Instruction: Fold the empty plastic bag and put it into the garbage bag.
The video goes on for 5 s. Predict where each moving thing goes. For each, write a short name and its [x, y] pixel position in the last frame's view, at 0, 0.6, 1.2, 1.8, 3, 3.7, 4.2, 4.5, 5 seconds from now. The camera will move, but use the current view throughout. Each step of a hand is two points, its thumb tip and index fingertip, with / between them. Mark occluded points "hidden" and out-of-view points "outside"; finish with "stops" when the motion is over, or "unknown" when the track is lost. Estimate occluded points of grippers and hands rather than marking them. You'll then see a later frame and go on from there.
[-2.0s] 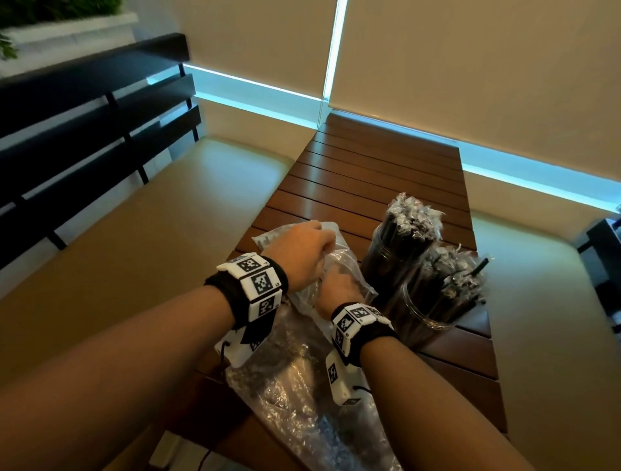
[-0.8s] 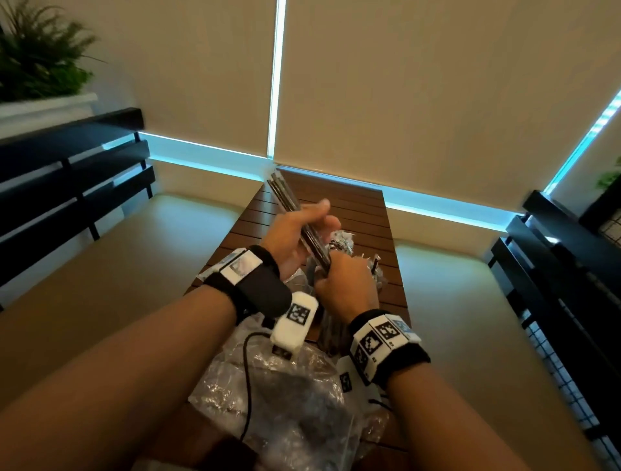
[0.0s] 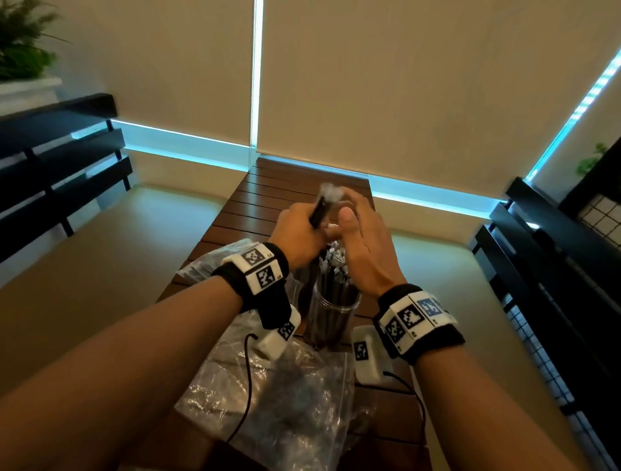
small clear plastic bag: [218, 262] [218, 262] [218, 262] [218, 262] [234, 265] [245, 280] [246, 281] [247, 280] [234, 274]
bunch of wrapped black straws: [316, 216] [332, 217] [346, 238] hidden hidden hidden hidden hidden hidden
left hand: [340, 225]/[329, 235] [367, 215]/[342, 226] [372, 229]/[348, 175] [362, 252]/[361, 223] [277, 298]/[268, 263] [259, 286]/[258, 286] [244, 283]/[246, 284] [244, 284]/[246, 284] [255, 266]/[257, 271]
right hand: [344, 208]/[339, 188] [318, 287]/[347, 264] [326, 291]/[348, 275] [327, 282]/[347, 268] [289, 264]/[299, 275] [246, 315]/[250, 313] [247, 311]/[250, 312] [246, 313]/[249, 314] [276, 291]/[283, 295]

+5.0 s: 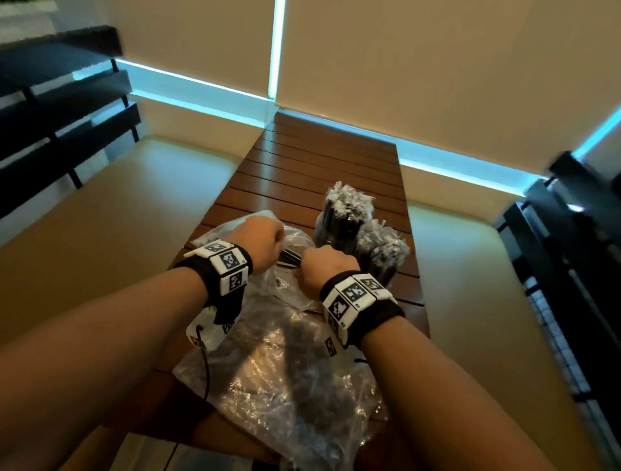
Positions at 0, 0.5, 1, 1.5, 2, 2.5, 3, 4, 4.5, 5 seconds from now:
small clear plastic bag: [257, 248] [278, 256] [263, 245] [263, 245] [263, 245] [263, 245] [263, 245] [263, 245] [263, 245] [273, 252]
bunch of wrapped black straws: [291, 258] [367, 222] [330, 168] [360, 185] [352, 183] [367, 191] [377, 224] hidden hidden hidden
left hand: [280, 239]/[282, 244] [296, 252]/[292, 250] [355, 136]/[358, 157] [376, 193]/[362, 208] [396, 170]/[371, 186] [408, 177]/[384, 192] [409, 229]/[389, 235] [418, 247]/[406, 208] [354, 228]/[351, 201] [279, 253]/[280, 263]
right hand: [303, 269]/[309, 273] [388, 239]/[411, 247] [328, 221]/[341, 233] [463, 151]/[453, 135] [383, 223]/[427, 178] [351, 266]/[390, 228] [350, 266]/[383, 242] [356, 264]/[378, 240] [359, 267]/[394, 221] [316, 284]/[312, 289]

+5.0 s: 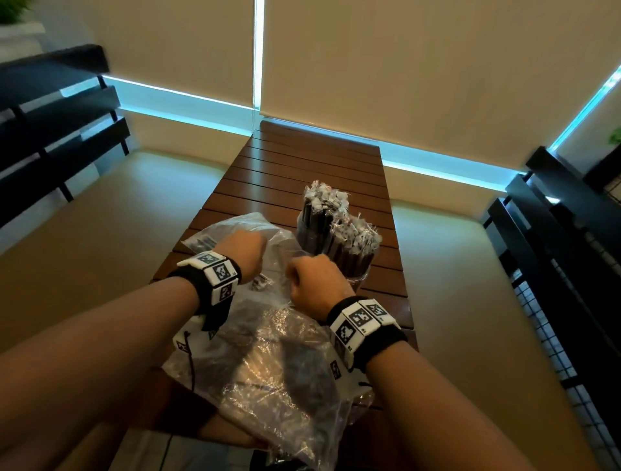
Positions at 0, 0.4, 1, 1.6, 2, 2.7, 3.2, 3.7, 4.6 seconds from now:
small clear plastic bag: [250, 248] [260, 253] [253, 255] [246, 250] [233, 241] stops
bunch of wrapped black straws: hidden hidden hidden [314, 229] [296, 171] [313, 169] [340, 218] hidden hidden
left hand: [258, 249]/[258, 258] [244, 253]/[250, 256] [242, 247]/[246, 250] [256, 237]/[265, 236] [309, 182]/[315, 166] [342, 126]/[332, 164] [368, 203]/[346, 231] [364, 236]/[364, 217] [387, 254]/[377, 217]
right hand: [293, 276]/[290, 281] [240, 288]/[259, 260] [243, 281]/[246, 282] [343, 239]/[347, 242] [317, 220]/[324, 216] [314, 261]/[358, 216] [327, 254]/[351, 227] [335, 262]/[355, 227] [337, 267]/[359, 250]

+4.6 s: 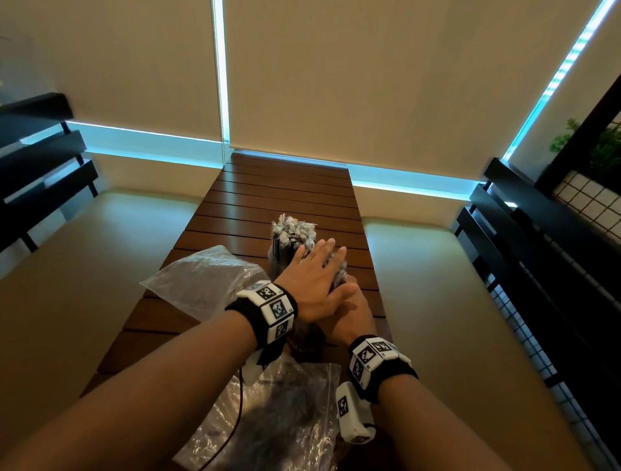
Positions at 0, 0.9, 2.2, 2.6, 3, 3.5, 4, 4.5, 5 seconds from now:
large clear zip bag: [267, 416] [243, 425] [246, 421] [231, 417] [248, 418] [250, 414] [250, 418] [254, 407] [253, 397]
left hand: [354, 284]/[343, 247] [231, 444]/[259, 384] [220, 441]/[216, 429] [219, 378]/[212, 392] [233, 425]/[261, 383] [245, 395]/[250, 387] [241, 409]/[250, 385] [225, 376]/[238, 377] [244, 387]/[255, 350]
right hand: [309, 299]/[331, 280] [276, 399]/[275, 380] [318, 398]/[314, 399] [240, 444]/[251, 415] unknown

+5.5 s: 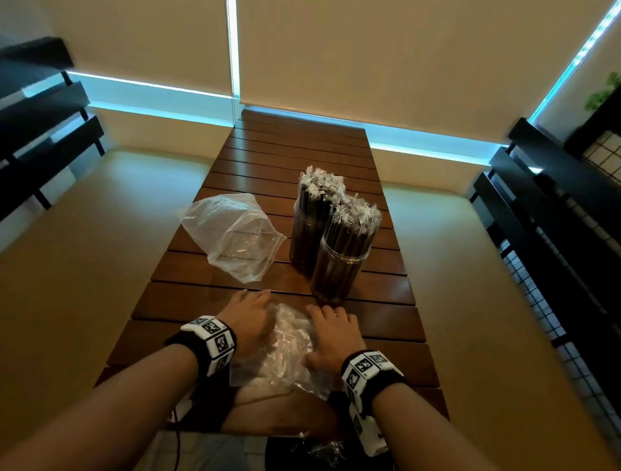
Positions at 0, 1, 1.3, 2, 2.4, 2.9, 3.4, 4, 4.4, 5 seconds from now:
small clear plastic bag: [235, 235] [235, 235] [235, 235] [235, 235] [235, 235] [235, 235] [236, 234] [224, 308] [227, 280] [228, 290]
large clear zip bag: [286, 350] [276, 363] [276, 359] [284, 322] [289, 319] [262, 298] [274, 299] hidden hidden hidden
left hand: [275, 332]/[272, 321] [260, 352]/[237, 347] [246, 346]/[248, 325] [269, 325]/[284, 307] [280, 300]/[271, 302] [257, 289]/[255, 292] [225, 253]/[230, 206] [198, 268]/[183, 244] [178, 234]/[181, 227] [211, 341]/[230, 327]
right hand: [303, 358]/[308, 308] [302, 349]/[308, 339] [300, 355]/[304, 330] [296, 317]/[296, 317] [296, 308]/[292, 316] [268, 288]/[271, 277] [279, 284]/[273, 272] [259, 338]/[254, 322] [261, 313]/[257, 286] [284, 361]/[275, 318]

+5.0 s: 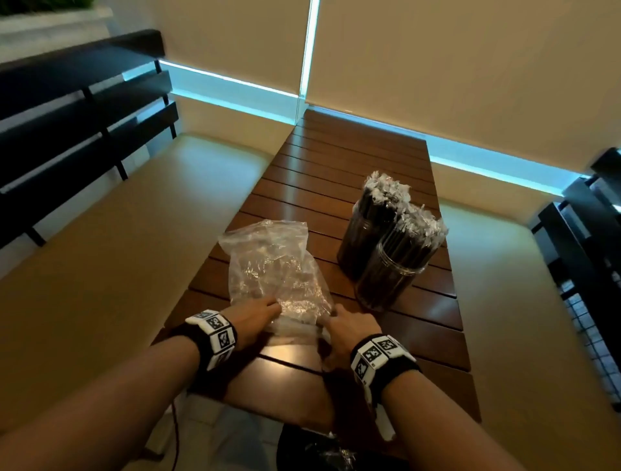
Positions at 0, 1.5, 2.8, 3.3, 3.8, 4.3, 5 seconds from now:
small clear plastic bag: [277, 280] [280, 285] [273, 284] [274, 287] [280, 271] [305, 232] [319, 252]
left hand: [257, 325]/[275, 315] [245, 332]/[254, 309] [234, 289]/[249, 276] [242, 302]/[251, 287] [265, 265]/[268, 265] [301, 223]/[309, 220] [319, 253]/[323, 242]
right hand: [323, 359]/[319, 315] [292, 335]/[299, 320] [301, 293]/[303, 291] [295, 282]/[299, 272] [296, 263]/[300, 268] [316, 244]/[323, 242] [334, 242]/[333, 245]

